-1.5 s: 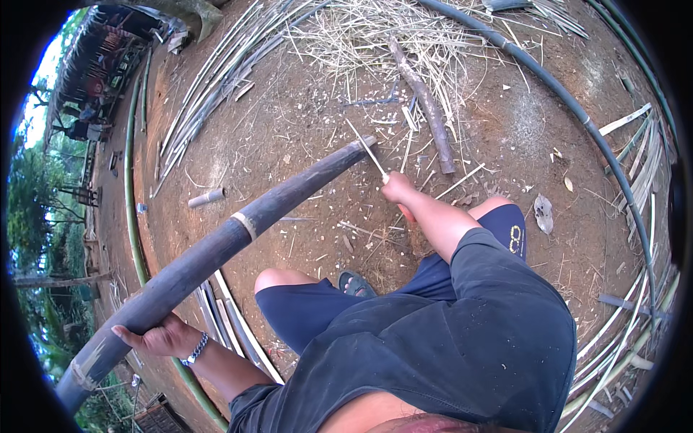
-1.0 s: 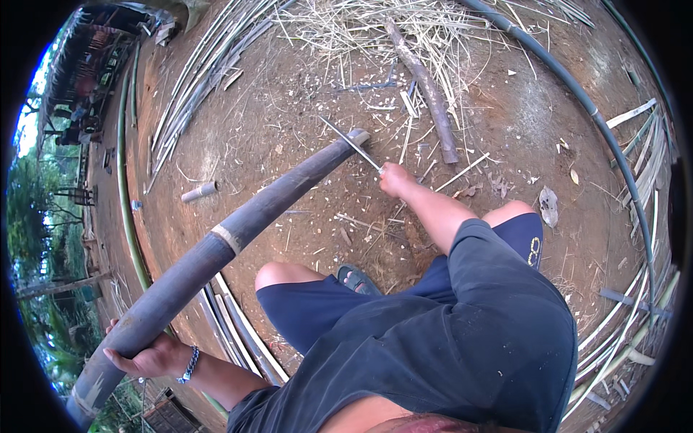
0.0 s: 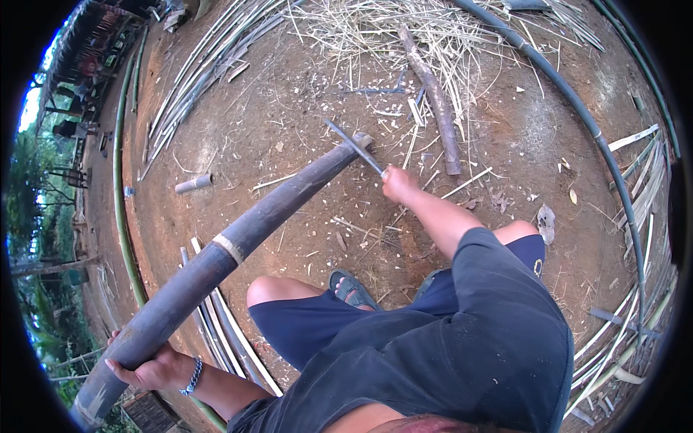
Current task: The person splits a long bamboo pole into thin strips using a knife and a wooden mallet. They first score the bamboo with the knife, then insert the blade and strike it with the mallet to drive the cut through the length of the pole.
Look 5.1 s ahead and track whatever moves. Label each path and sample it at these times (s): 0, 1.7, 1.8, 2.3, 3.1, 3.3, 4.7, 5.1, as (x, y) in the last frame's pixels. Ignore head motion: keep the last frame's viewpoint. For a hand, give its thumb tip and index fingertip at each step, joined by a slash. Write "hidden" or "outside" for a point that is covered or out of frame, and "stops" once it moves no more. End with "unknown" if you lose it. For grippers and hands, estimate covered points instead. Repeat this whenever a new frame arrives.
machete with orange handle: (364, 154) (361, 161) (360, 160) (364, 155) (368, 154) (380, 152) (386, 151) (372, 160)
left hand: (108, 362)/(108, 340) (110, 376)/(97, 347) (110, 377)/(97, 348) (118, 381)/(99, 349) (129, 387)/(98, 352) (128, 385)/(97, 350) (129, 384)/(105, 362) (124, 383)/(107, 371)
right hand: (387, 184)/(387, 176) (386, 191)/(388, 182) (387, 193)/(389, 184) (389, 185)/(391, 177) (397, 182)/(398, 175) (400, 182)/(401, 175) stops

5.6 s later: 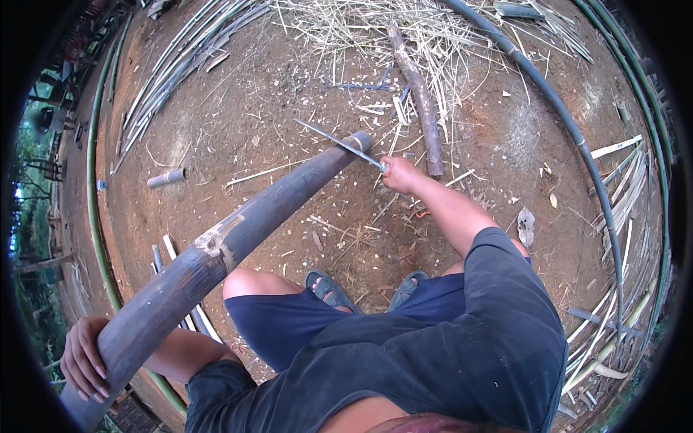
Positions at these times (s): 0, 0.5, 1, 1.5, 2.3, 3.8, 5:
dark bamboo pole: (217, 250) (215, 251) (209, 239) (189, 238) (197, 241) (201, 251) (209, 261)
machete with orange handle: (353, 150) (357, 158) (375, 156) (361, 157) (364, 164) stops
left hand: (102, 403)/(84, 392) (113, 414)/(80, 379) (92, 384)/(66, 342) (75, 334)/(74, 304) (67, 348)/(67, 320) (86, 369)/(63, 332) (115, 398)/(76, 356)
right hand: (388, 177)/(388, 170) (376, 189)/(378, 182) (377, 187)/(381, 181) (367, 192)/(372, 185) (365, 197)/(368, 188) (379, 195)/(381, 187) (385, 194)/(385, 185)

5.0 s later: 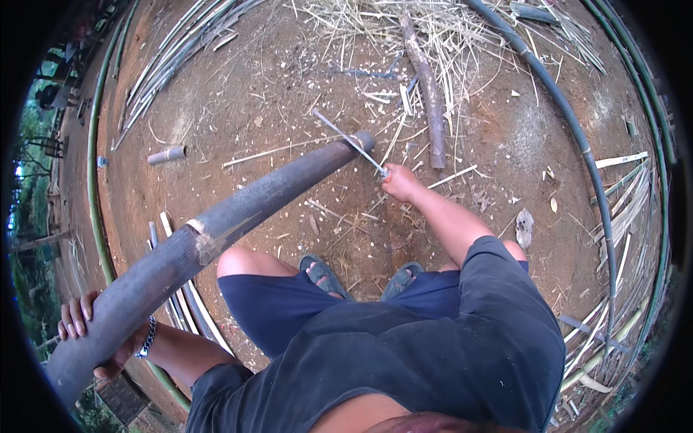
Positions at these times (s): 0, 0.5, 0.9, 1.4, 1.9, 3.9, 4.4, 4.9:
dark bamboo pole: (202, 240) (204, 242) (208, 246) (208, 251) (214, 252) (243, 268) (224, 227) (94, 226)
machete with orange handle: (361, 152) (365, 151) (355, 155) (361, 156) (358, 155) (376, 150) (411, 140) (413, 120)
left hand: (103, 377)/(67, 334) (102, 375)/(68, 333) (105, 386)/(69, 348) (99, 385)/(76, 362) (91, 383)/(82, 375) outside (113, 391)/(58, 342) unknown
right hand: (385, 182)/(386, 173) (387, 183)/(389, 175) (387, 188)/(390, 180) (392, 192)/(391, 181) (393, 189)/(392, 176) (400, 188)/(402, 182) (405, 169)/(407, 171) (399, 159)/(403, 159)

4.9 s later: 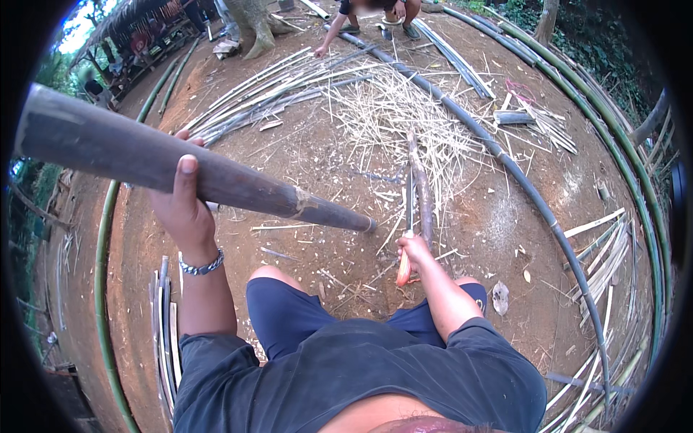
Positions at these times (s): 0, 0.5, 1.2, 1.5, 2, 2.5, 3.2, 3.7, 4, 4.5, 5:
dark bamboo pole: (249, 191) (143, 60) hidden hidden hidden hidden hidden hidden hidden hidden hidden
machete with orange handle: (409, 212) (452, 244) (493, 237) (519, 231) (466, 334) (513, 345) hidden hidden hidden hidden hidden
left hand: (183, 155)/(167, 135) (119, 87)/(166, 78) unknown
right hand: (397, 240)/(400, 240) (444, 261)/(447, 262) (507, 315)/(513, 314) (519, 298)/(523, 296) (476, 391)/(484, 388) (491, 401)/(498, 401) unknown

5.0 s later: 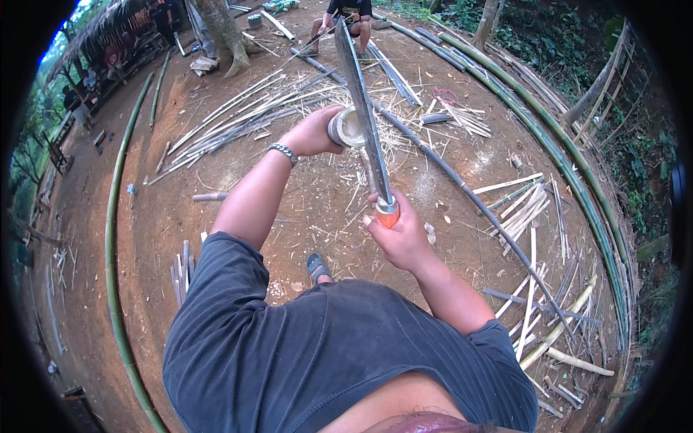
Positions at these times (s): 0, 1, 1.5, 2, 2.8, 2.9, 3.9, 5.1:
dark bamboo pole: (343, 129) (351, 141) (364, 150) (365, 151) hidden hidden (320, 55) (302, 45)
machete with orange handle: (367, 130) (370, 139) (387, 149) (388, 147) (385, 99) (384, 85) (362, 46) (346, 37)
left hand: (342, 152)/(352, 118) (351, 160)/(362, 125) (363, 169)/(372, 133) (362, 168)/(373, 135) (439, 188)/(465, 142) (464, 178)/(495, 130) outside outside
right hand: (367, 220)/(373, 202) (376, 232)/(382, 214) (387, 240)/(391, 223) (388, 241)/(392, 224) (390, 224)/(394, 213) (392, 229)/(397, 220) (374, 115)/(380, 104) (353, 93)/(359, 83)

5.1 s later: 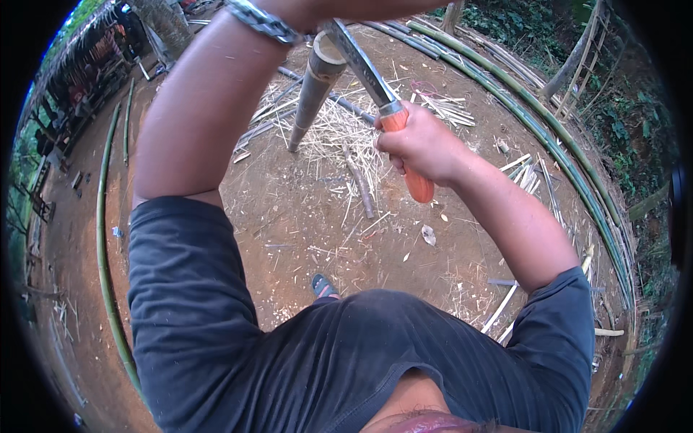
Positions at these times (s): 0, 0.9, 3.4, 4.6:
dark bamboo pole: (314, 89) (314, 84) (188, 145) (253, 52)
machete with orange handle: (371, 78) (357, 55) hidden (184, 16)
wooden stick mallet: (361, 184) (361, 184) (365, 185) (393, 159)
left hand: (469, 23)/outside outside unknown
right hand: (379, 145)/(382, 129) (348, 108)/(366, 108) (376, 219)/(383, 216) (394, 228)/(396, 220)

